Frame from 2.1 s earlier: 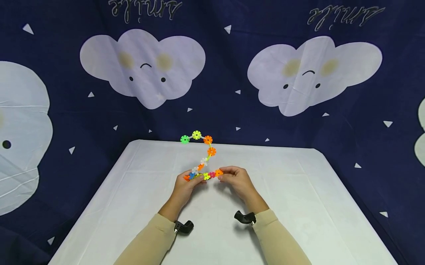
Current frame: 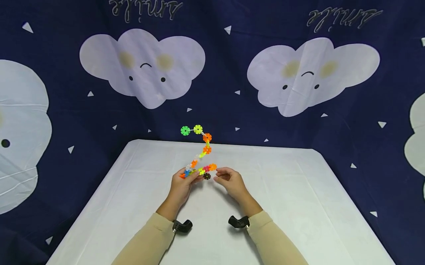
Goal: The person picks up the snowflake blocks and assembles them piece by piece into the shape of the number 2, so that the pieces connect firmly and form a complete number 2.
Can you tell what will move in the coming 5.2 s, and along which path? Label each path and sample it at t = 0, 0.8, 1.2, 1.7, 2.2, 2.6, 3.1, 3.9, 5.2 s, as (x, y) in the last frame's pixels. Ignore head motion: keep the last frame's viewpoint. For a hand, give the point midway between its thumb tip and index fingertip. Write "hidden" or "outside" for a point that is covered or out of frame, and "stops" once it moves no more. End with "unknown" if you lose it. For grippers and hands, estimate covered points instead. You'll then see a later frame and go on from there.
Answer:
dark brown snowflake block: (207, 176) (206, 175) (208, 176) (214, 174) (221, 166) (220, 166) (219, 167) (220, 168) (215, 160)
right hand: (215, 175) (205, 175) (206, 176) (214, 173) (223, 164) (222, 166) (222, 166) (221, 166) (205, 178)

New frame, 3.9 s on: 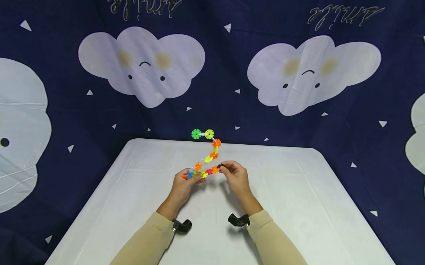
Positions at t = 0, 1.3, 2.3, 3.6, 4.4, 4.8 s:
multicolored snowflake block number 2: (209, 159) (198, 152) (200, 153) (204, 156) (209, 159) (209, 160)
dark brown snowflake block: (220, 167) (215, 159) (215, 161) (219, 164) (220, 168) (221, 168)
orange snowflake block: hidden (199, 177) (208, 174) (226, 163) (226, 167) (226, 168)
left hand: (201, 174) (195, 168) (196, 169) (198, 172) (199, 174) (200, 175)
right hand: (221, 166) (205, 177) (210, 174) (227, 161) (228, 164) (228, 165)

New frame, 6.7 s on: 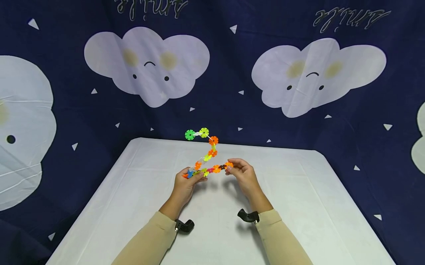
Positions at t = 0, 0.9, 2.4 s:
multicolored snowflake block number 2: (207, 158) (211, 158) (214, 176)
dark brown snowflake block: (222, 167) (225, 171) (228, 187)
left hand: (202, 173) (204, 174) (208, 187)
right hand: (228, 165) (227, 170) (230, 186)

